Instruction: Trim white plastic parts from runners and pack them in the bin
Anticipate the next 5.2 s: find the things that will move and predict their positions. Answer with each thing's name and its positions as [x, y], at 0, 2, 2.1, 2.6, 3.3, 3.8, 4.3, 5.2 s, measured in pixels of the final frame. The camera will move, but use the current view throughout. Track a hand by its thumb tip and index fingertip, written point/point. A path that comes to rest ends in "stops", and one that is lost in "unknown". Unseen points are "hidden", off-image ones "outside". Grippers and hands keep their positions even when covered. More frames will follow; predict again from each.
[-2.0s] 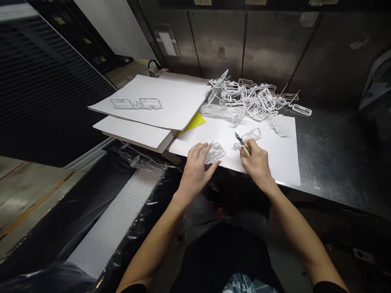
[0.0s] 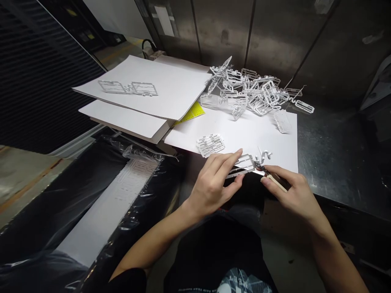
beige-handled cutters: [270, 177] [312, 159] [312, 159] hidden hidden hidden hidden hidden
stack of white plastic parts: [210, 145] hidden hidden [36, 192] [99, 225] [104, 227] [108, 224] [100, 235]

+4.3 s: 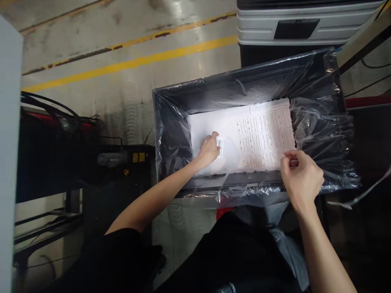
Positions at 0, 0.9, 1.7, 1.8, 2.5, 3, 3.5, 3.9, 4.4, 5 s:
stack of white plastic parts: [219, 146] [210, 146] [217, 143] [225, 142] [209, 144] [206, 143] [209, 147] stops
left hand: [216, 147]/[217, 138] [236, 167]/[235, 157] [219, 148]/[219, 138] [224, 145]/[222, 134] [237, 147]/[232, 138] [222, 149]/[217, 137] [220, 129]/[219, 115] [227, 120]/[227, 112] [239, 118]/[237, 114] [258, 122]/[257, 115]

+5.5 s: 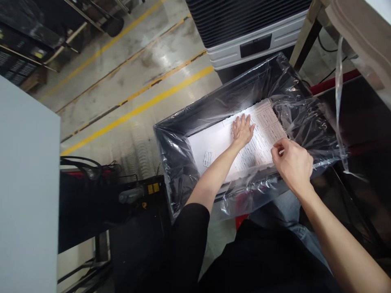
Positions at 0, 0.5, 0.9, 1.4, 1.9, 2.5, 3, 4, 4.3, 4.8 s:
left hand: [254, 124]/[249, 115] [253, 125]/[246, 117] [212, 159]/[206, 153] [214, 159]/[208, 153] [220, 138]/[213, 133] [230, 137]/[224, 133] [212, 154]/[207, 150] [211, 142]/[206, 135] [215, 133]/[211, 128] [219, 129]/[215, 126]

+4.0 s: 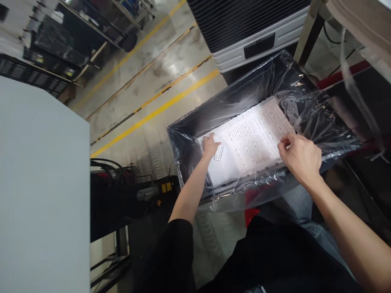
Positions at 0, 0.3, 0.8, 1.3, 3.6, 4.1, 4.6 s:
left hand: [220, 142]/[214, 135] [223, 133]/[219, 129] [226, 129]/[223, 126] [226, 131]/[223, 128] unknown

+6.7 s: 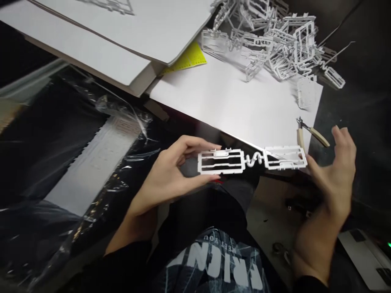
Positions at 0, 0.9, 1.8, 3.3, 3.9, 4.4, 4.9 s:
beige-handled cutters: [308, 134] [265, 165] [265, 161] [305, 154] [285, 154] [284, 155] [278, 150]
white twin-frame molding on runner: [254, 160] [251, 130] [259, 138] [253, 153] [258, 139] [258, 140] [252, 138]
white plastic runner stub: hidden hidden hidden [276, 143] [281, 132] [281, 133] [292, 124]
left hand: [218, 180]/[212, 151] [215, 159]/[195, 127] [222, 162]/[212, 134] [253, 166]/[256, 137] [248, 147]/[265, 120] [248, 147]/[269, 120] [248, 146]/[265, 118]

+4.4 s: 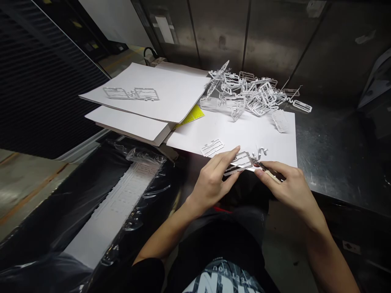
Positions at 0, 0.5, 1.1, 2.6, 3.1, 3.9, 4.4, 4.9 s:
beige-handled cutters: [268, 171] [264, 168] [300, 160] [313, 161] stops
white plastic runner stub: [261, 154] [268, 146] hidden hidden hidden hidden hidden hidden
white twin-frame molding on runner: hidden hidden hidden hidden [288, 194] [243, 196] [260, 200] [250, 199]
left hand: [238, 169]/[243, 148] [239, 168]/[243, 147] [230, 144]/[227, 125] unknown
right hand: [256, 169]/[254, 165] [255, 166]/[256, 167] [288, 153]/[299, 141] unknown

